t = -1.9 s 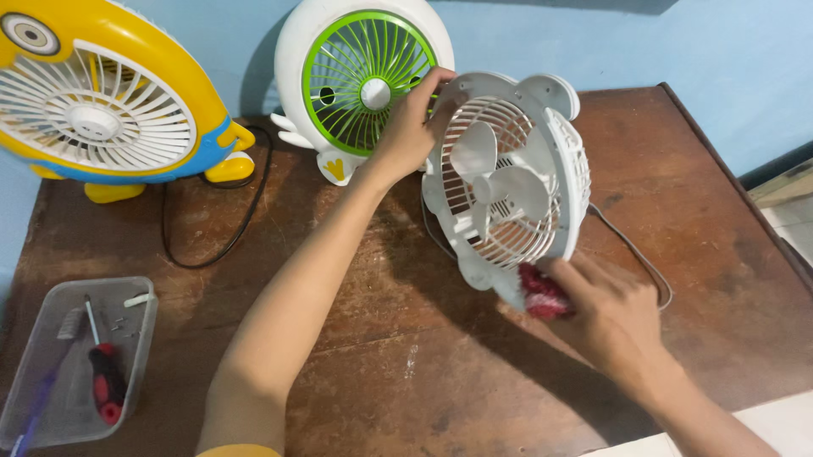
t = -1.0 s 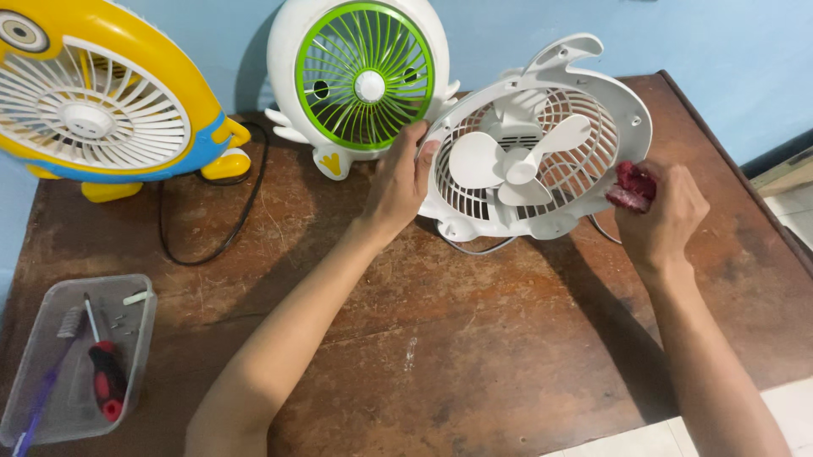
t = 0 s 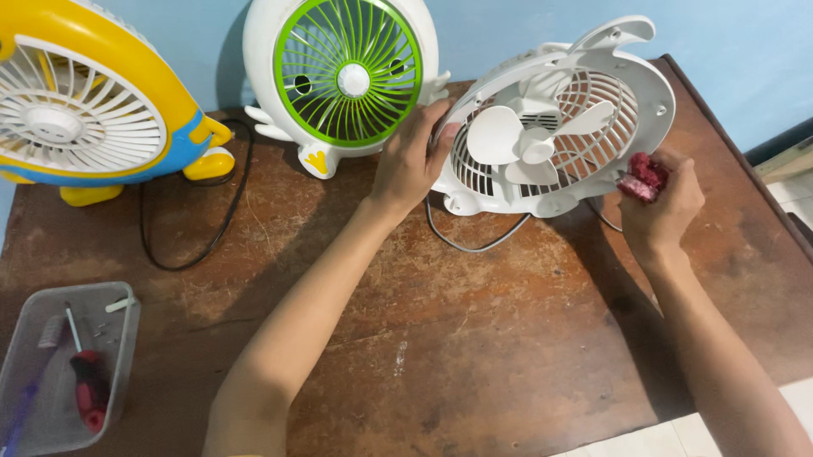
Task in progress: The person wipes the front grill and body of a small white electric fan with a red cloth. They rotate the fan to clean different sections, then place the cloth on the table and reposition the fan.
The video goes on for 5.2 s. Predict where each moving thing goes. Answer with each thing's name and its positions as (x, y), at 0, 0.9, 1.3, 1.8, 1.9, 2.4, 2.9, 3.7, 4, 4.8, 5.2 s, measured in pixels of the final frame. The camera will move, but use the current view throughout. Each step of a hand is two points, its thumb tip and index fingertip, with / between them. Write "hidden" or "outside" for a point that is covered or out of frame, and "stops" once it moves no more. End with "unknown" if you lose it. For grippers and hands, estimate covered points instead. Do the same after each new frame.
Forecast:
red and pink striped cloth: (643, 178) (478, 250) (288, 240) (260, 239) (266, 237) (267, 237) (270, 237) (280, 235) stops
white fan front cover with green grille: (348, 74) (348, 74) (348, 74) (348, 74) (348, 74) (348, 74) (348, 74) (348, 74) (333, 64) (230, 83) (288, 146)
left hand: (455, 127)/(448, 102) (308, 149)/(303, 133) (197, 207)/(191, 193) (182, 269)/(164, 235) (200, 267)/(177, 232) (232, 268)/(204, 231) (237, 261)/(206, 221) (276, 48)/(209, 15) (283, 27)/(246, 19) (151, 66)/(87, 49) (184, 131)/(149, 117)
right hand: (629, 170)/(655, 162) (496, 254)/(489, 226) (303, 253)/(273, 230) (242, 304)/(214, 246) (248, 294)/(220, 238) (255, 278)/(234, 206) (298, 271)/(275, 207) (351, 228)/(344, 170) (366, 202)/(355, 196) (384, 189)/(379, 187) (463, 194)/(488, 127)

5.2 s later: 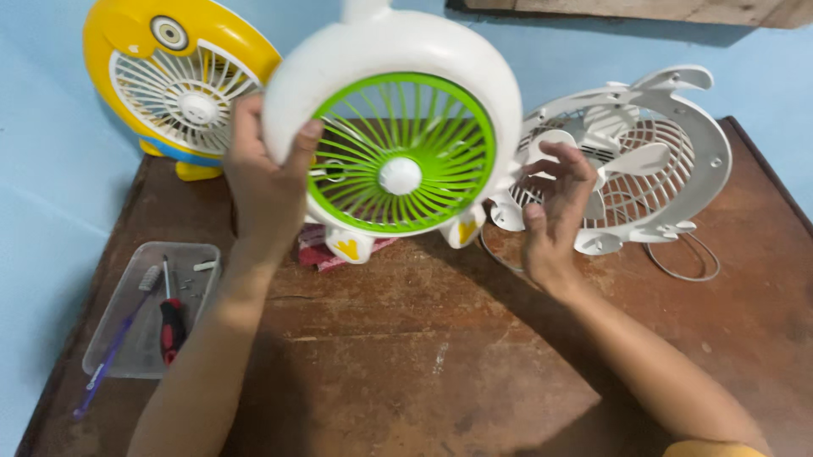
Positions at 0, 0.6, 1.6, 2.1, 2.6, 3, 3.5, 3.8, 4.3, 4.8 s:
white fan body with blades and rear grille: (610, 165) (610, 165) (613, 161) (608, 156) (605, 156) (609, 158) (613, 155) (612, 156) (611, 157) (597, 146)
white fan front cover with green grille: (396, 142) (606, 186) (618, 166) (612, 159) (611, 159) (614, 161) (618, 160) (618, 162) (618, 161) (600, 153)
left hand: (314, 124)/(285, 112) (536, 165)/(502, 129) (559, 154)/(535, 100) (553, 147)/(528, 96) (554, 147)/(529, 100) (555, 150)/(533, 102) (560, 151)/(537, 99) (558, 152)/(537, 101) (560, 145)/(534, 96) (545, 121)/(523, 78)
right hand: (530, 205)/(558, 152) (672, 220)/(722, 190) (676, 193)/(737, 162) (673, 190)/(737, 157) (682, 185)/(729, 160) (698, 183)/(733, 160) (698, 182)/(731, 157) (699, 183)/(734, 160) (698, 183)/(709, 163) (666, 196)/(693, 183)

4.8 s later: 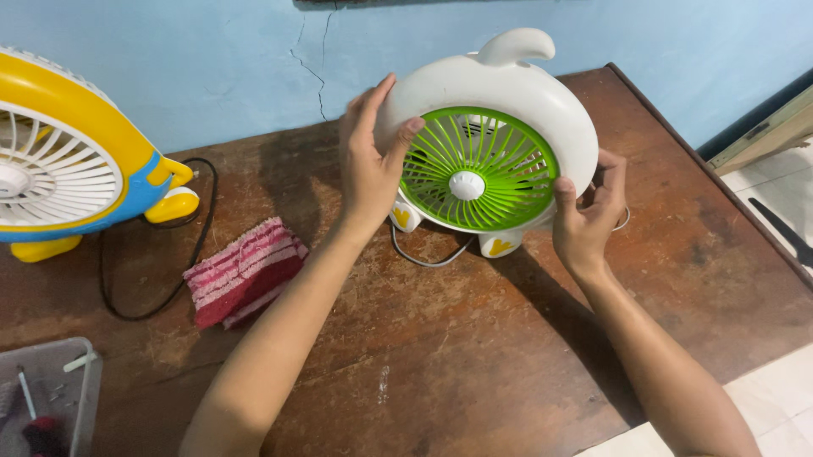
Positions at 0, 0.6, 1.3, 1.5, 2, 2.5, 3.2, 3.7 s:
white fan body with blades and rear grille: (485, 137) (490, 131) (516, 154) (493, 167) (464, 179) (408, 183) (412, 173) (418, 214)
white fan front cover with green grille: (480, 155) (482, 148) (478, 120) (468, 114) (449, 119) (392, 120) (380, 119) (387, 156)
left hand: (423, 123)/(390, 78) (549, 240)/(525, 174) (484, 186)/(448, 144) (452, 176)/(433, 119) (375, 137)/(387, 117) (305, 127)/(320, 130) (302, 116)/(317, 111) (393, 113)/(402, 118)
right hand: (560, 178)/(583, 156) (554, 203)/(578, 181) (455, 305)/(456, 263) (500, 276)/(503, 246) (569, 141)/(555, 107) (506, 125)/(476, 129) (486, 121)/(464, 127) (372, 182)/(377, 147)

